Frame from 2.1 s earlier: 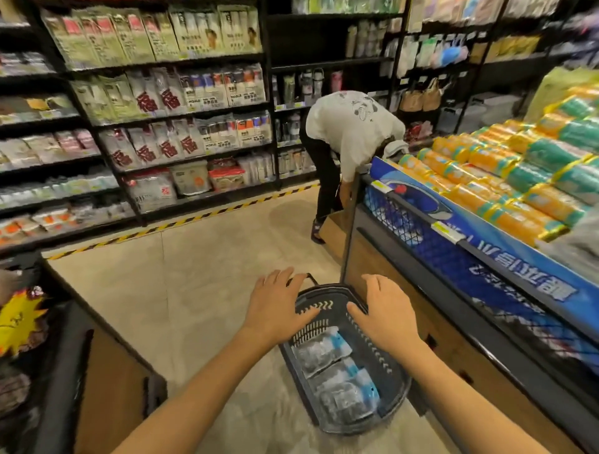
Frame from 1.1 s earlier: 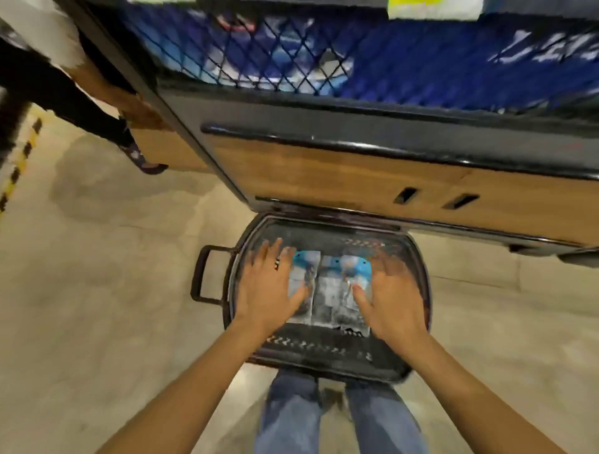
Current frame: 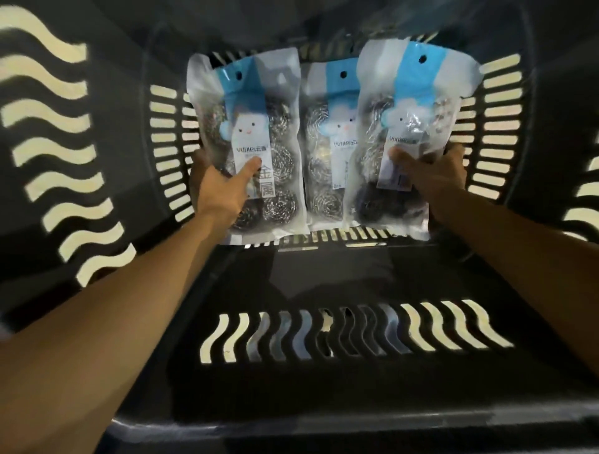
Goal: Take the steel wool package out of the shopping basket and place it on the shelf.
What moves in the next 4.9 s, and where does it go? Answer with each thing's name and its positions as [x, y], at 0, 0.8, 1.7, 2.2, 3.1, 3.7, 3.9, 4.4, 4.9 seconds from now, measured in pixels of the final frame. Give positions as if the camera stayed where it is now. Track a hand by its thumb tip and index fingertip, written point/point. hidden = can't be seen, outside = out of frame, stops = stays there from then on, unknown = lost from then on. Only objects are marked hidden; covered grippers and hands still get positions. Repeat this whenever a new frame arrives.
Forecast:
steel wool package with blue label: [253, 145] [259, 176] hidden hidden hidden hidden hidden hidden hidden
steel wool package with blue label: [407, 139] [455, 140] hidden hidden hidden hidden hidden hidden hidden
left hand: [257, 160]/[247, 157] [281, 188]/[220, 185] unknown
right hand: [396, 147]/[437, 145] [431, 159]/[482, 131] unknown

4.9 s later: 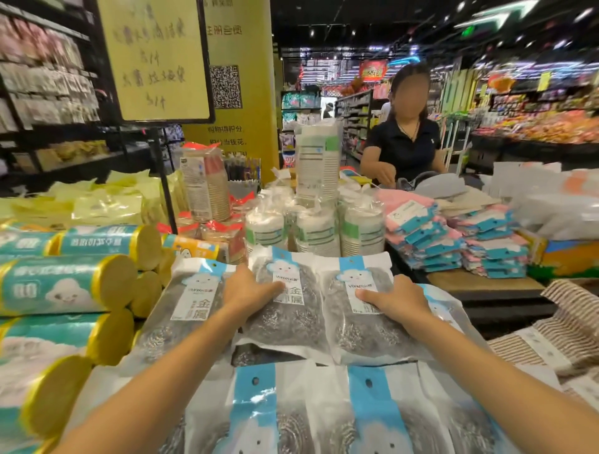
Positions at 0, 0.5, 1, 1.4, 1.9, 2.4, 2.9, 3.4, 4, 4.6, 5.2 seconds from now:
left hand: [284, 282]/[255, 272] [278, 298]/[257, 242] unknown
right hand: [355, 290]/[387, 280] [351, 292]/[377, 258] unknown

